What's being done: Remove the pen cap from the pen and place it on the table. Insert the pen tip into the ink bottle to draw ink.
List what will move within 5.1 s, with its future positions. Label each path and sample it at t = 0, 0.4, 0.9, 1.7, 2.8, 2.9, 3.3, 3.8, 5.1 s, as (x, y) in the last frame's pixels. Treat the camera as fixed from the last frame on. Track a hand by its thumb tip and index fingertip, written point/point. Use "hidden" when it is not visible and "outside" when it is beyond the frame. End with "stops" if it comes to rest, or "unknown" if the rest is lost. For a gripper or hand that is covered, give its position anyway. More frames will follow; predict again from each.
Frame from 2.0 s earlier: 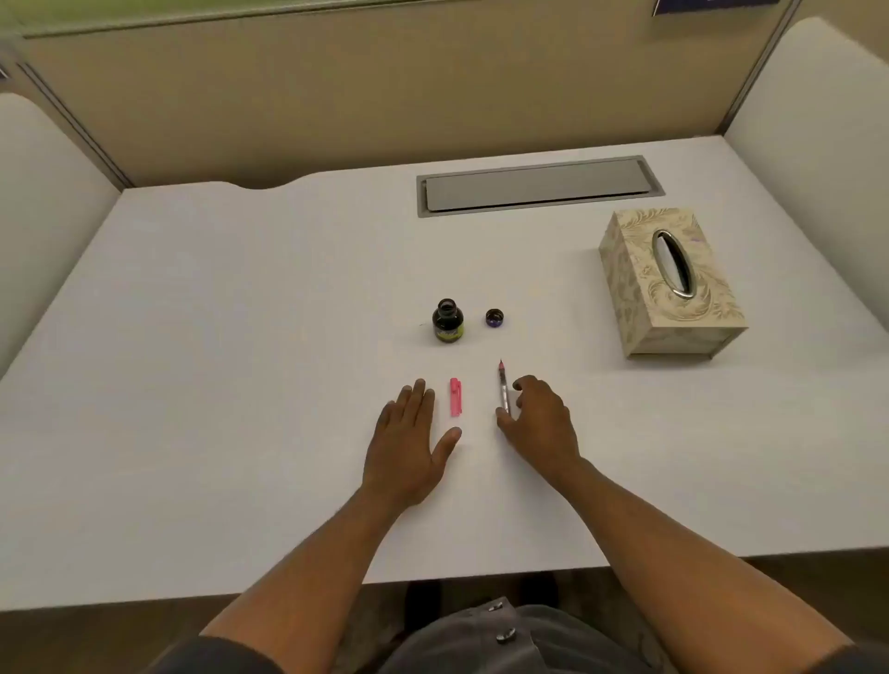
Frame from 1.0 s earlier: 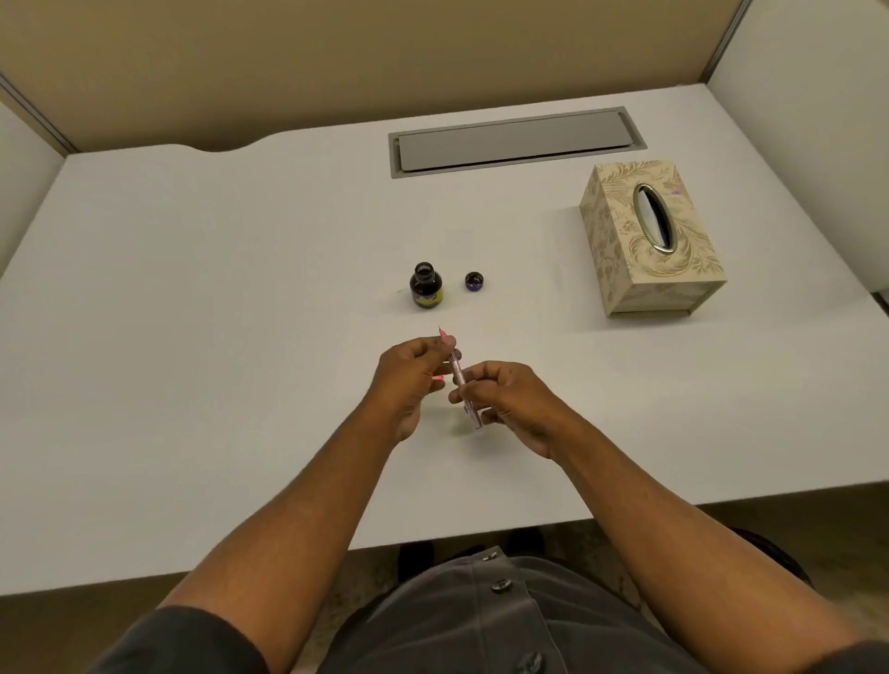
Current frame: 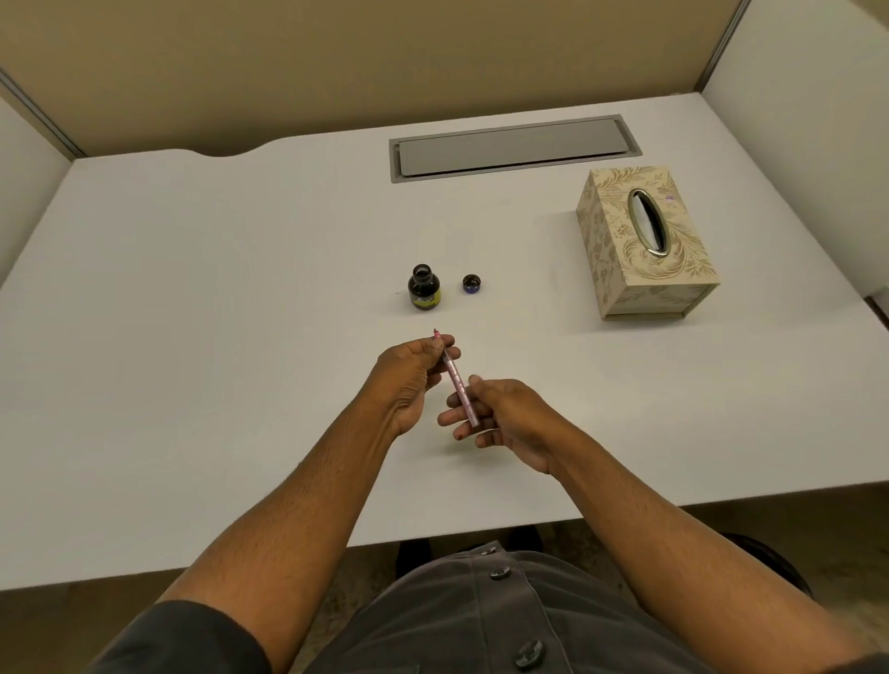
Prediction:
fountain pen nib section with red converter: (446, 353) (447, 355) (448, 357) (449, 357) (447, 360) (447, 360) (439, 364) (425, 365) (441, 375)
metallic pink pen barrel: (464, 397) (466, 400) (466, 402) (466, 408) (464, 408) (463, 409) (462, 418) (501, 395) (526, 359)
left hand: (441, 343)/(455, 342) (442, 345)/(456, 343) (443, 346)/(457, 343) (441, 347)/(458, 345) (440, 349)/(455, 346) (440, 349)/(455, 346) (430, 351)/(444, 346) (410, 341)/(422, 339) (428, 347)/(441, 347)
right hand: (473, 376)/(448, 404) (467, 377)/(446, 402) (470, 383)/(446, 405) (455, 389)/(454, 400) (466, 388)/(442, 398) (462, 392)/(444, 402) (455, 400)/(445, 411) (495, 384)/(491, 391) (519, 358)/(535, 344)

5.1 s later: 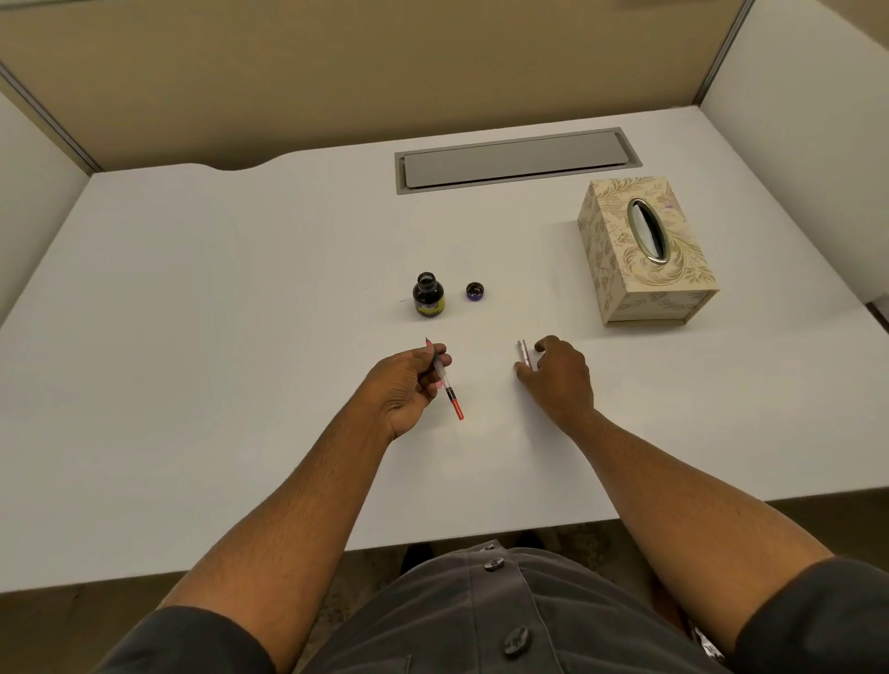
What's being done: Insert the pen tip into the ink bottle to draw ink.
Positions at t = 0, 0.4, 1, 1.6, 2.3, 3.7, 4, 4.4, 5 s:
right hand: (521, 363)/(538, 350) (519, 364)/(538, 349) (511, 363)/(537, 348) (509, 359)/(541, 343) (467, 421)/(453, 434) (454, 427)/(458, 435) (452, 421)/(450, 433) (456, 429)/(454, 439) (462, 417)/(451, 430)

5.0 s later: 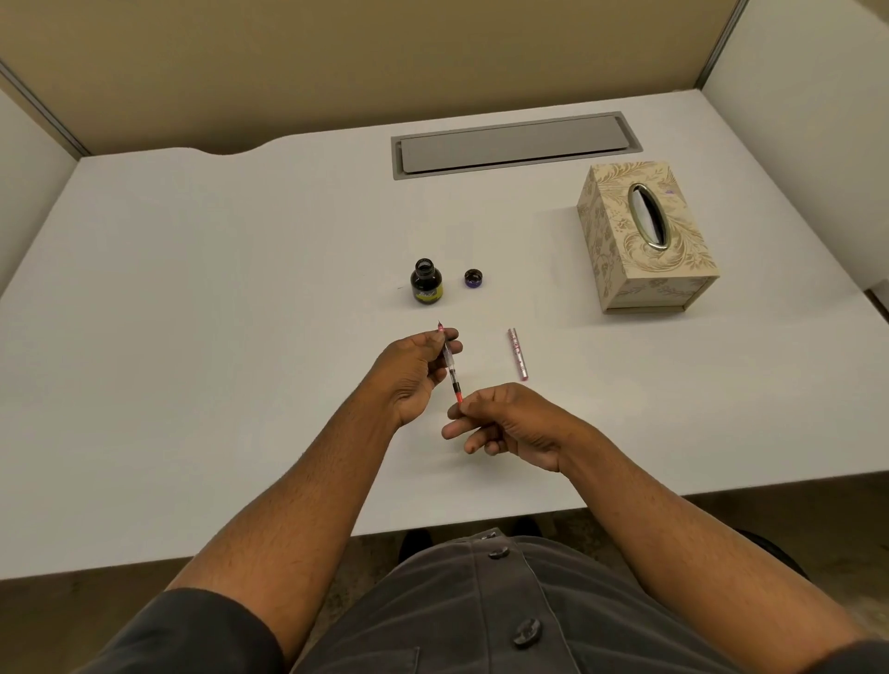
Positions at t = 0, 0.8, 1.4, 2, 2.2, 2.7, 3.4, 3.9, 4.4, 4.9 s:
fountain pen nib section with red converter: (451, 367) (453, 364) (455, 363) (455, 363) (454, 363) (456, 362) (462, 364) (450, 265) (429, 223) (426, 228)
left hand: (439, 338)/(456, 336) (443, 336)/(460, 333) (444, 334)/(460, 332) (443, 335)/(462, 332) (443, 335)/(460, 333) (446, 333)/(463, 332) (450, 368)/(451, 355) (445, 277)/(455, 274) (428, 231)/(432, 228) (426, 232)/(429, 231)
right hand: (461, 404)/(450, 417) (455, 406)/(460, 410) (453, 403)/(464, 410) (452, 404)/(462, 411) (461, 394)/(447, 407) (457, 399)/(451, 409) (493, 349)/(487, 354) (456, 229)/(450, 235) (431, 186)/(429, 191) (423, 191)/(429, 199)

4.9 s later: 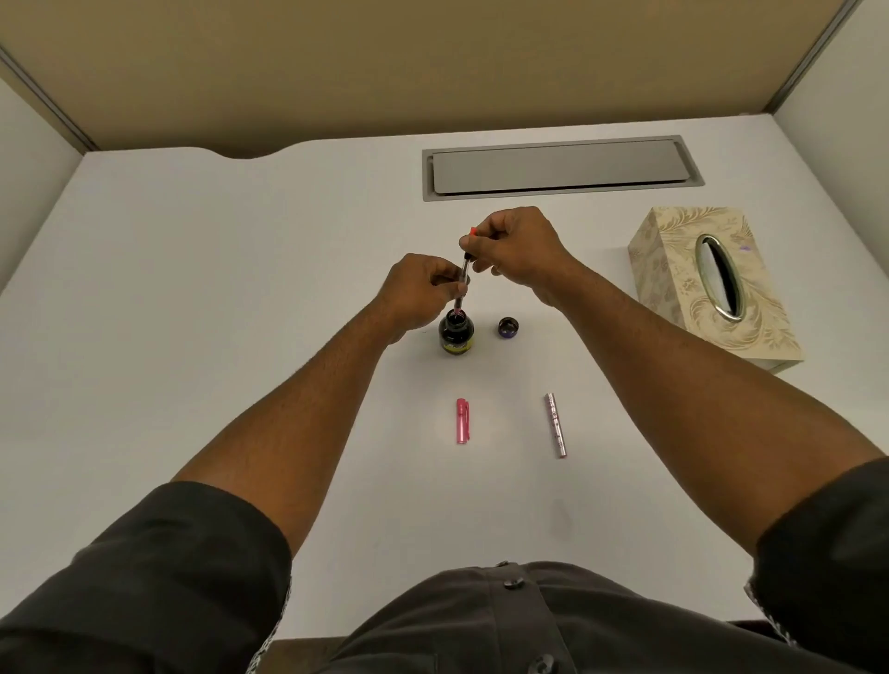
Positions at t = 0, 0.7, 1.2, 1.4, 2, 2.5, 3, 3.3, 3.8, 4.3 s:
fountain pen nib section with red converter: (463, 279) (460, 295) stops
left hand: (463, 285)/(465, 281) (459, 304)/(462, 298) (459, 309)/(462, 301) stops
right hand: (464, 239)/(470, 248) (463, 268)/(457, 271) (462, 276)/(456, 279) (461, 279)/(456, 279) (465, 270)/(461, 269) (461, 267)/(482, 278) (452, 266)/(470, 271) (452, 273)/(473, 268) (443, 274)/(471, 267) (443, 265)/(469, 269)

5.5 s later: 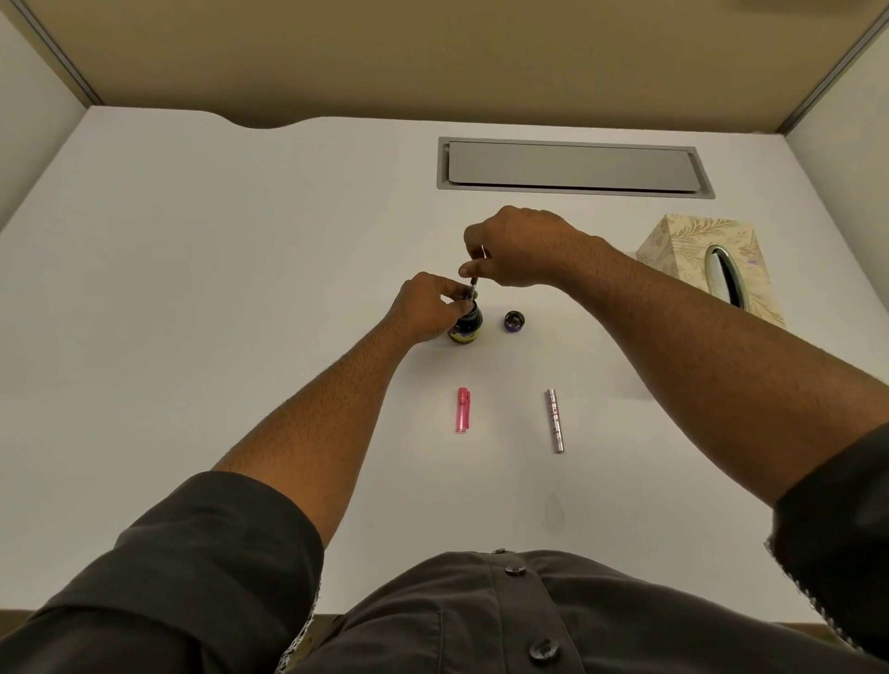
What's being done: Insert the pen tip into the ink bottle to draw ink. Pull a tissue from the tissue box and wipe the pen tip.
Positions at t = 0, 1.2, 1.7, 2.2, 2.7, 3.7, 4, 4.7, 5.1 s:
fountain pen nib section with red converter: (471, 290) (472, 290) (472, 288) (474, 284) (489, 291) (521, 404) (520, 413) (520, 393) (538, 378)
left hand: (468, 301)/(470, 292) (468, 300)/(469, 294) (468, 301)/(469, 294) (472, 296)/(474, 285) (479, 287)/(489, 277) (520, 400)/(514, 392) (525, 407)/(522, 398) (525, 386)/(522, 377) (540, 372)/(540, 365)
right hand: (463, 261)/(484, 256) (474, 261)/(482, 256) (463, 257)/(483, 257) (467, 249)/(489, 254) (506, 281)/(537, 307) (527, 435)/(522, 457) (522, 447)/(518, 468) (627, 335)/(624, 363) (748, 277)/(747, 283)

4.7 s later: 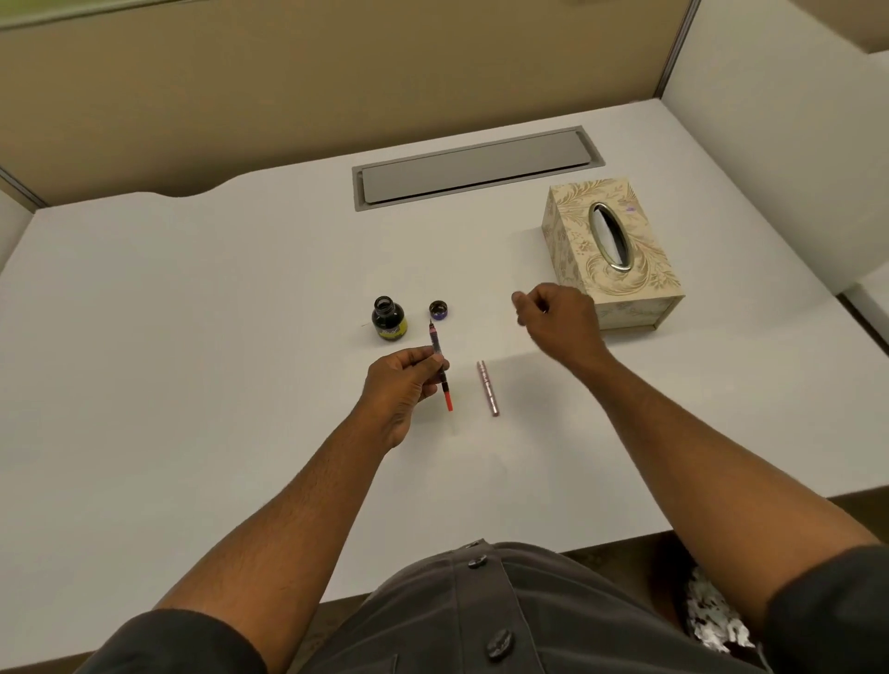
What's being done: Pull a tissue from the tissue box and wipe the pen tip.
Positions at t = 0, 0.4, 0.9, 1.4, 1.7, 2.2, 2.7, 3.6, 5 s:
fountain pen nib section with red converter: (440, 367) (453, 351) (452, 348) (448, 350) (448, 351) (447, 352) (449, 351) (453, 351) (421, 373)
white tissue: (606, 238) (606, 238) (606, 238) (606, 233) (611, 235) (614, 204) (602, 219) (556, 248) (447, 355)
left hand: (441, 360)/(440, 354) (453, 344)/(452, 338) (452, 339)/(452, 333) (449, 340)/(448, 335) (447, 341)/(447, 336) (446, 342)/(446, 337) (449, 342)/(449, 336) (454, 343)/(453, 338) (424, 375)/(429, 372)
right hand: (518, 294)/(525, 320) (613, 221)/(619, 227) (600, 217)/(625, 225) (613, 237)/(627, 229) (610, 209)/(621, 216) (599, 192)/(629, 192) (612, 210)/(626, 213) (557, 269)/(584, 244) (447, 354)/(440, 346)

